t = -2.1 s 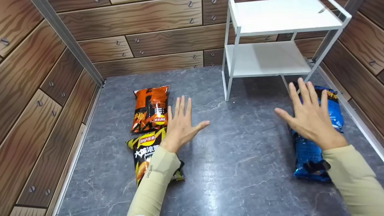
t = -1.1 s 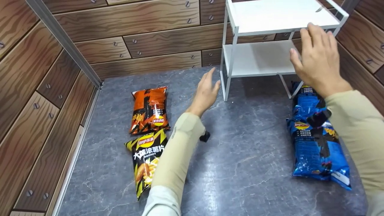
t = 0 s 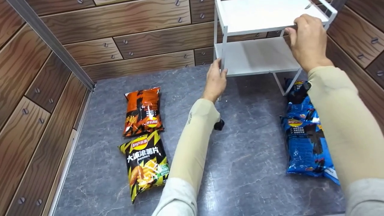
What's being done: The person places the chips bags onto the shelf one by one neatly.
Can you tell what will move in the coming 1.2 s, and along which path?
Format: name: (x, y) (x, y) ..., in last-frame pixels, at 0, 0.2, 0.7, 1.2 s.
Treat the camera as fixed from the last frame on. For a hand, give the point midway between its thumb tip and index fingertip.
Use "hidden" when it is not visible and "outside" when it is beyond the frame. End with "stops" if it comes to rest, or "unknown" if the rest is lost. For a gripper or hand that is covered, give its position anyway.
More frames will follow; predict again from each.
white two-tier shelf: (262, 44) (262, 45) (258, 47) (250, 51)
left hand: (228, 68) (228, 69) (223, 72) (215, 77)
right hand: (293, 31) (293, 31) (289, 33) (280, 39)

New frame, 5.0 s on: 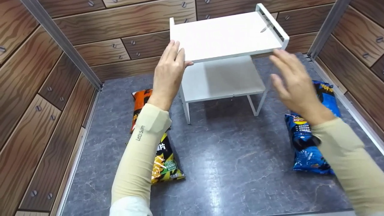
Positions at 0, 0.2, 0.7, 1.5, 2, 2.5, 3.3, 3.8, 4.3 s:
blue chips bag: (311, 146) (311, 146) (311, 146) (311, 146) (316, 147) (310, 145) (296, 139) (289, 135) hidden
right hand: (275, 70) (291, 78) (309, 100) (300, 137) (306, 136) (312, 133) (308, 123) (306, 127) unknown

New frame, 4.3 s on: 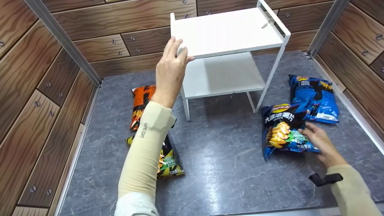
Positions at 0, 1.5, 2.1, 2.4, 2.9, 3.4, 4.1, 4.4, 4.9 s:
blue chips bag: hidden (289, 133) (290, 133) (289, 131) (288, 127) (302, 106) (323, 60) (323, 52) (322, 35)
left hand: (196, 58) (196, 58) (183, 54) (183, 55) (185, 60) stops

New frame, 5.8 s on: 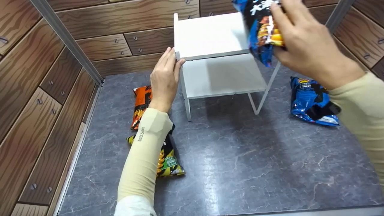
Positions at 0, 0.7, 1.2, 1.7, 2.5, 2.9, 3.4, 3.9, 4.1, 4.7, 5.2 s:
blue chips bag: (267, 25) (217, 30) (202, 32) (200, 33) (202, 32) (205, 31) stops
right hand: (278, 30) (223, 34) (200, 43) (198, 48) (200, 43) (225, 27) (283, 15) (308, 41) (310, 57) (305, 93) (296, 109)

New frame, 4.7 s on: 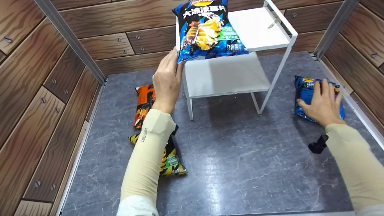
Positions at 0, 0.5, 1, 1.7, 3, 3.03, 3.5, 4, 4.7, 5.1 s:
blue chips bag: (317, 100) (317, 100) (315, 102) (311, 101) (300, 100) (299, 100) (297, 105) stops
right hand: (309, 93) (300, 108) (299, 111) (304, 104) (320, 105) unknown

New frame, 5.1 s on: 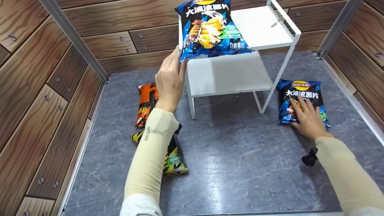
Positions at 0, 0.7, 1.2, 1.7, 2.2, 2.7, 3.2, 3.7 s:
blue chips bag: (302, 103) (302, 103) (301, 101) (303, 88) (312, 64) (322, 34) (321, 7) (285, 4)
right hand: (293, 114) (295, 111) (302, 105) (313, 94) (326, 72) (339, 43) (342, 10) (301, 10)

